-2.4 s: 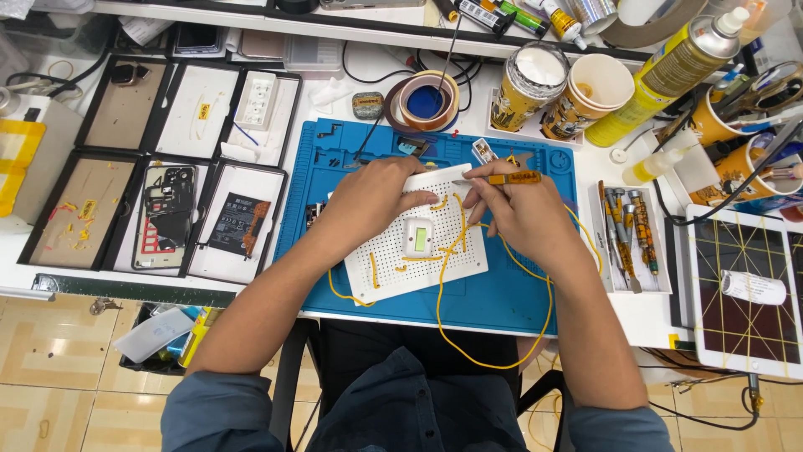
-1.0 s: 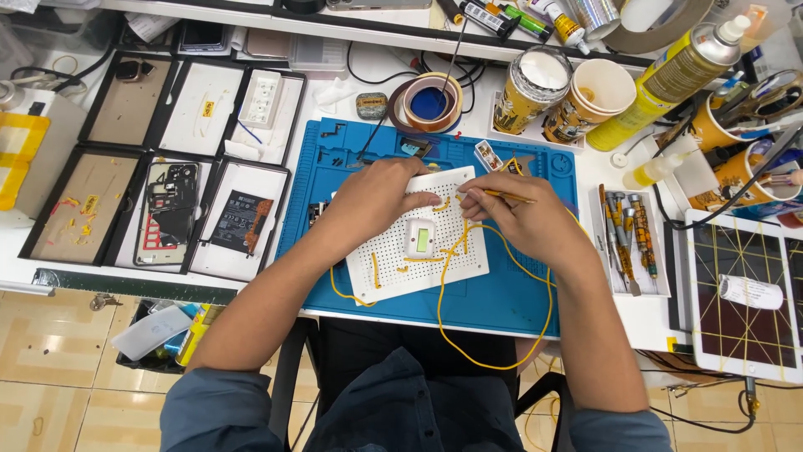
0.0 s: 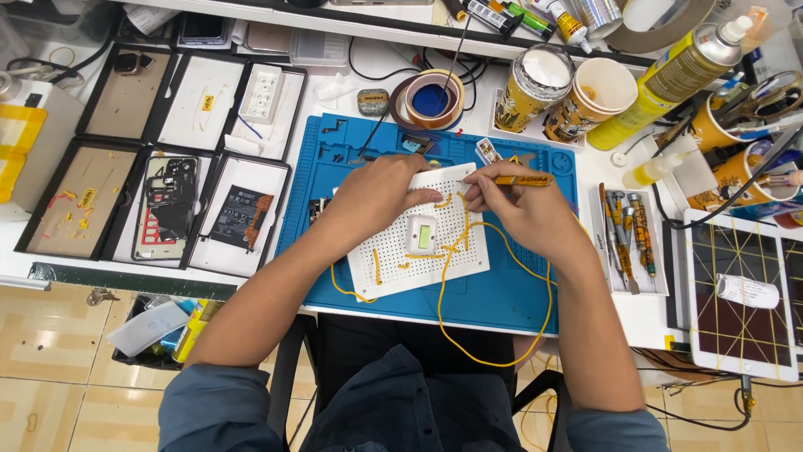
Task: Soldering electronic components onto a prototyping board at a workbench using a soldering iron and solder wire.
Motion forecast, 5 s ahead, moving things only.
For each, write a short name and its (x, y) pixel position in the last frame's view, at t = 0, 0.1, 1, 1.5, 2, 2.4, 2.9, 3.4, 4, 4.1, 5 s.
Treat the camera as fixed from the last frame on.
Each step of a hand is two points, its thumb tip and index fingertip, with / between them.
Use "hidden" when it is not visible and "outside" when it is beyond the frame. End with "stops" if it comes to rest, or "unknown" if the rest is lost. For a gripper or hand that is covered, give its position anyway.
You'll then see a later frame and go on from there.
yellow-handled tweezers: (512, 181) (511, 182) (511, 182) (514, 182) (538, 158) (524, 162) (521, 162) (517, 163) (517, 168) (515, 171) (514, 177)
left hand: (435, 196)/(426, 172) (435, 195)/(426, 171) (436, 195)/(426, 171) (439, 196)/(430, 171) (440, 195)/(430, 173) (461, 185)/(444, 175) (441, 174)/(434, 171) (376, 143)/(383, 151) (427, 178)/(418, 148) (434, 194)/(415, 168) (430, 187)/(420, 173)
right hand: (476, 183)/(463, 184) (478, 182)/(464, 183) (481, 184)/(464, 181) (485, 184)/(466, 182) (520, 149)/(499, 146) (504, 155)/(480, 154) (500, 155)/(476, 156) (498, 155)/(475, 155) (485, 162)/(473, 165) (481, 167)/(469, 169) (481, 172)/(469, 176)

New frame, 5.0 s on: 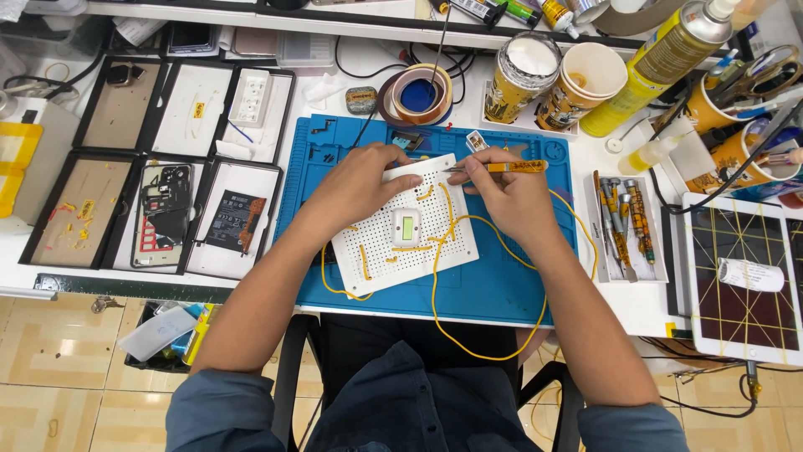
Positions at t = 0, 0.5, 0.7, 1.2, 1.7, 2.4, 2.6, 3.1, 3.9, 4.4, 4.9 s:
yellow-handled tweezers: (502, 167) (503, 166) (497, 172) (498, 164) (492, 167) (494, 174) (483, 183) (499, 179) (503, 179) (503, 186) (508, 179)
right hand: (468, 163)/(457, 168) (467, 162)/(457, 167) (463, 164)/(456, 166) (464, 160)/(456, 170) (459, 167)/(451, 175) (464, 170)/(461, 183) (461, 179)/(450, 183) (472, 180)/(456, 174) (470, 173)/(454, 176) (470, 183)/(453, 181) (472, 173)/(456, 163)

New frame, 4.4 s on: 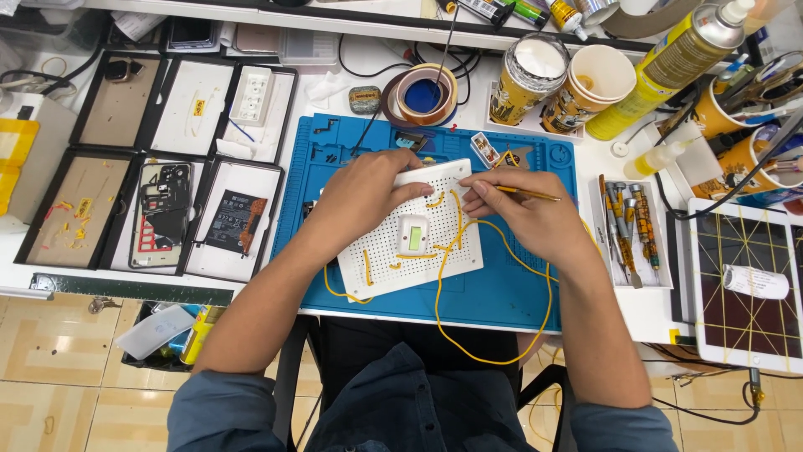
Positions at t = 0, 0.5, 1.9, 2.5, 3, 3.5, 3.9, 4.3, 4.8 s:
yellow-handled tweezers: (509, 190) (515, 183) (513, 184) (510, 176) (501, 176) (501, 175) (494, 175) (379, 169) (496, 181)
white perforated prototyping board with yellow wires: (408, 231) (406, 230) (406, 229) (403, 229) (403, 230) (404, 227) (397, 228) (311, 250) (404, 229)
left hand: (425, 192)/(419, 170) (425, 190)/(419, 170) (425, 189)/(419, 168) (428, 188)/(420, 170) (461, 185)/(443, 166) (452, 176)/(445, 166) (448, 171)/(441, 161) (348, 180)/(334, 168) (448, 167)/(443, 167)
right hand: (476, 186)/(459, 184) (479, 176)/(461, 166) (481, 184)/(468, 183) (488, 159)/(479, 148) (475, 164)/(468, 151) (474, 166)/(469, 152) (465, 164)/(465, 147) (358, 166)/(351, 149) (468, 171)/(469, 154)

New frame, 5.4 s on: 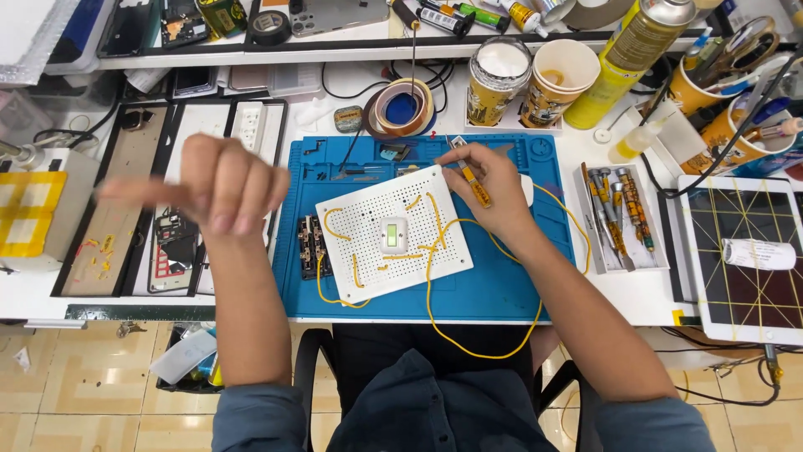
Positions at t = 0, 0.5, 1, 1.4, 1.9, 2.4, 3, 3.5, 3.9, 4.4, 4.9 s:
yellow-handled tweezers: (473, 180) (495, 156) (482, 164) (482, 165) (481, 167) (474, 176) (477, 178) (473, 190) (478, 174) (475, 181) (471, 189)
left hand: (187, 176)/(217, 199) (412, 195)/(405, 175) (409, 193)/(402, 174) (409, 195)/(403, 174) (408, 193)/(402, 172) (411, 194)/(404, 171) stops
right hand: (446, 174)/(441, 159) (468, 147)/(454, 132) (449, 165)/(442, 168) (447, 166)/(441, 170) (446, 166)/(442, 171) (440, 171)/(437, 179) (442, 178)/(435, 184) (444, 188)/(427, 175) (446, 179)/(436, 180) (451, 185)/(435, 185) (454, 189)/(432, 190)

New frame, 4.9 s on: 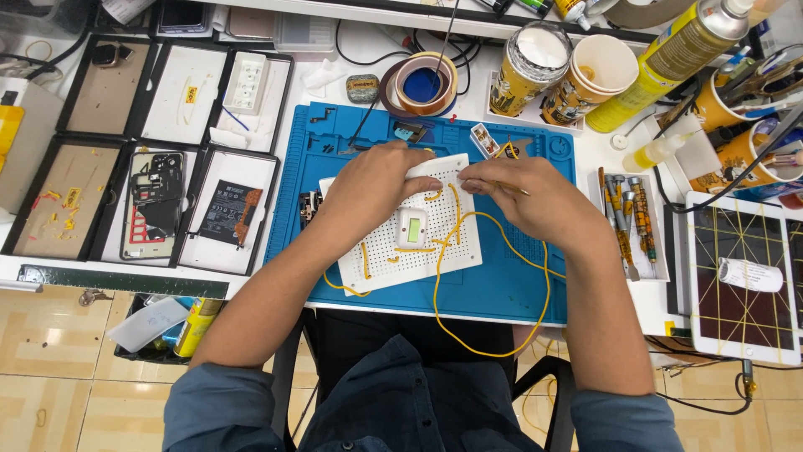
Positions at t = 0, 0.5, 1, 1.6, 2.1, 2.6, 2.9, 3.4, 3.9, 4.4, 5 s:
yellow-handled tweezers: (499, 185) (510, 176) (499, 192) (508, 177) (505, 176) (511, 182) (510, 180) (516, 179) (510, 181) (522, 156) (508, 187)
right hand: (481, 182)/(457, 180) (479, 179)/(460, 175) (481, 190)/(456, 183) (474, 176)/(458, 173) (471, 177)/(457, 179) (476, 175)/(462, 171) (476, 173)/(459, 166) (479, 171)/(470, 167) (474, 175)/(458, 171) (486, 159)/(476, 160) (478, 181)/(464, 177)

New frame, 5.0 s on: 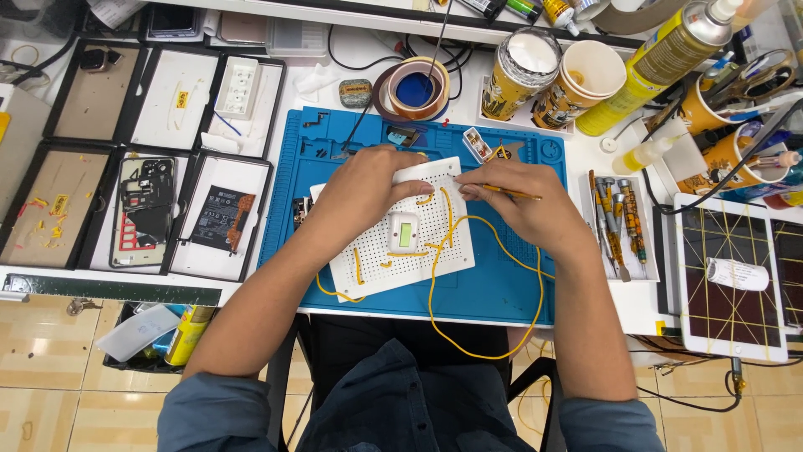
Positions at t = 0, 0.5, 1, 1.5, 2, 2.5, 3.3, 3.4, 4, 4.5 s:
yellow-handled tweezers: (499, 190) (525, 167) (538, 160) (516, 167) (503, 172) (494, 179) (501, 169) (500, 171) (499, 165) (497, 176)
left hand: (425, 183)/(421, 157) (424, 181)/(419, 157) (419, 165)/(422, 160) (417, 172)/(420, 157) (417, 173)/(420, 156) (417, 177)/(419, 156) stops
right hand: (470, 184)/(456, 180) (494, 145)/(482, 145) (507, 141)/(486, 129) (478, 163)/(467, 174) (468, 170)/(462, 181) (463, 177)/(451, 179) (465, 177)/(462, 171) (465, 177)/(461, 175) (471, 164)/(455, 173) (468, 177)/(456, 173)

